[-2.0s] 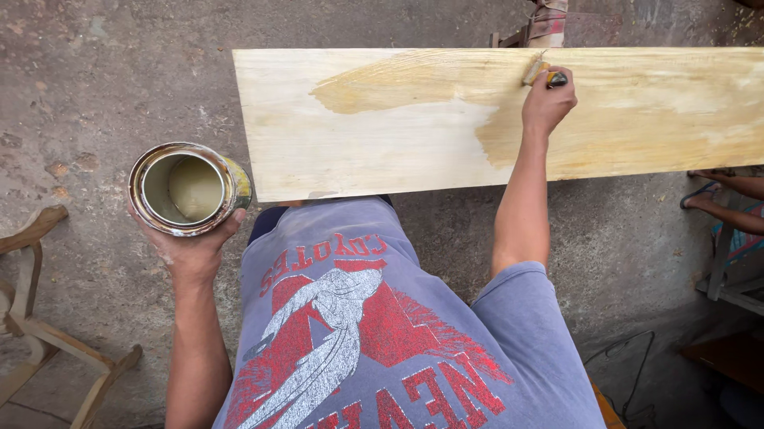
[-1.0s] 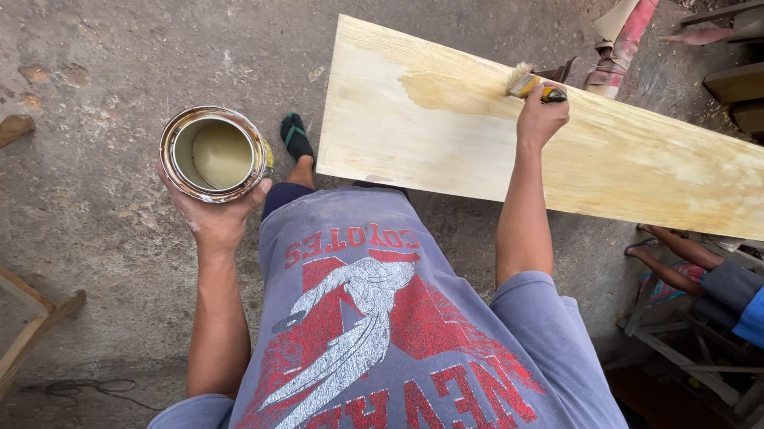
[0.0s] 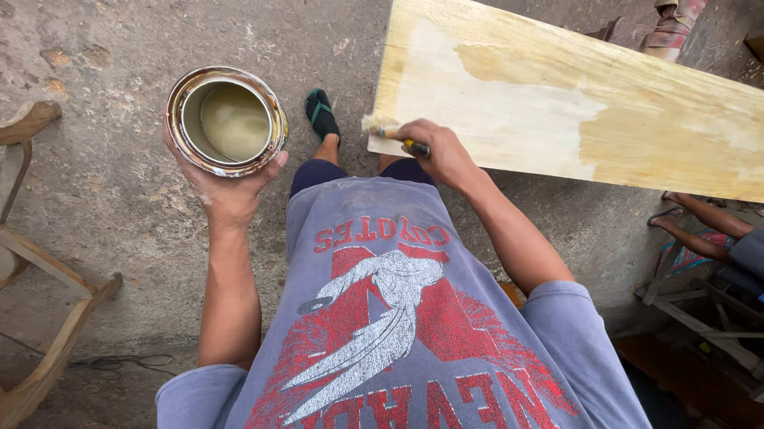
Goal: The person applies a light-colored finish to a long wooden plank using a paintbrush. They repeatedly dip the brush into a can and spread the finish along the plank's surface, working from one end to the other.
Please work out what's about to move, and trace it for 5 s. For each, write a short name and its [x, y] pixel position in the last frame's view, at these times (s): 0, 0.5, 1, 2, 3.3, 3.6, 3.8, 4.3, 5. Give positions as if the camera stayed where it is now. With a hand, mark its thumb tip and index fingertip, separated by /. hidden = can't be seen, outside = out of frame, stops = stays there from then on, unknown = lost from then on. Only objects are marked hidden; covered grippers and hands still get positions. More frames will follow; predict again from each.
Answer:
open metal can of finish: [227, 122] [309, 145] [423, 165] [548, 187] [502, 144] [520, 148] [526, 153] [529, 148] [550, 140]
yellow-handled paintbrush: [398, 138] [412, 177] [528, 167] [589, 202] [612, 188] [521, 187] [583, 200] [563, 204] [572, 178]
left hand: [286, 162]/[178, 120] [356, 182]/[268, 127] [435, 195]/[401, 135] [521, 209]/[571, 155] [489, 188]/[505, 114] [506, 191]/[525, 122] [511, 194]/[530, 126] [516, 190]/[531, 124] [540, 183]/[550, 122]
right hand: [410, 136]/[401, 121] [420, 186]/[417, 170] [524, 167]/[525, 160] [579, 200]/[593, 189] [609, 189]/[609, 188] [531, 190]/[535, 183] [569, 199]/[571, 193] [559, 204]/[566, 199] [583, 183]/[584, 178]

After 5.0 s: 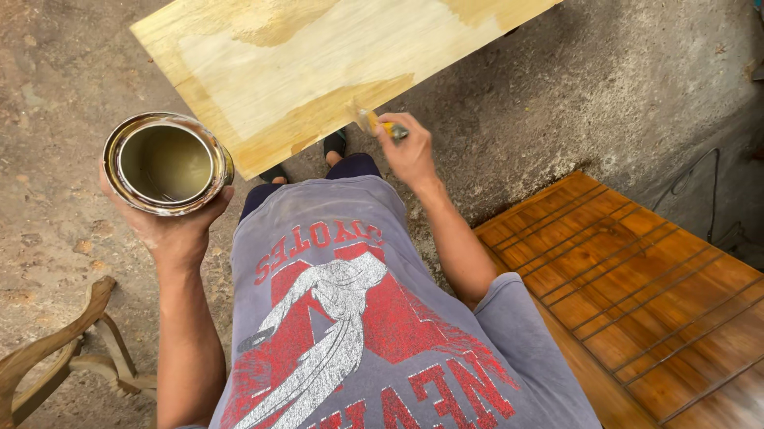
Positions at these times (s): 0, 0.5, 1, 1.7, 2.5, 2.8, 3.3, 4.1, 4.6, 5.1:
open metal can of finish: [167, 163] [190, 155] [186, 165] [239, 143] [252, 163] [253, 166] [221, 163] [32, 220] outside [4, 225]
yellow-handled paintbrush: [377, 124] [429, 71] [493, 37] [399, 59] [259, 149] [256, 155] [305, 141] [241, 129] [229, 105] [212, 102]
left hand: [234, 191]/[124, 159] [255, 183]/[146, 152] [250, 193]/[142, 170] [284, 171]/[186, 131] [282, 187]/[193, 142] [282, 190]/[193, 145] [258, 188]/[157, 149] [103, 234]/outside [74, 241]/outside [79, 236]/outside
right hand: [391, 122]/[396, 113] [429, 76]/[435, 67] [487, 42]/[494, 30] [406, 54]/[410, 45] [252, 157]/[254, 141] [251, 164]/[252, 145] [306, 134]/[311, 127] [247, 137]/[250, 128] [227, 106]/[231, 97] [210, 107]/[212, 96]

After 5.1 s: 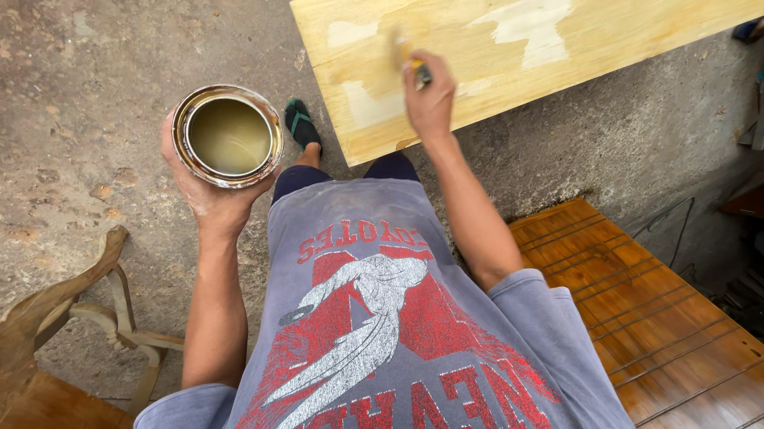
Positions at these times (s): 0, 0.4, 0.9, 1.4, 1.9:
open metal can of finish: [227, 136] [234, 117] [283, 106] [302, 107] [320, 98]
yellow-handled paintbrush: [411, 60] [565, 35] [626, 10] outside [539, 63]
left hand: [281, 165]/[175, 118] [291, 155]/[185, 110] [333, 154]/[233, 111] [356, 151]/[276, 104] [365, 143]/[286, 90]
right hand: [408, 64]/[412, 53] [563, 30]/[563, 27] [618, 1]/[619, 1] outside [566, 55]/[568, 45]

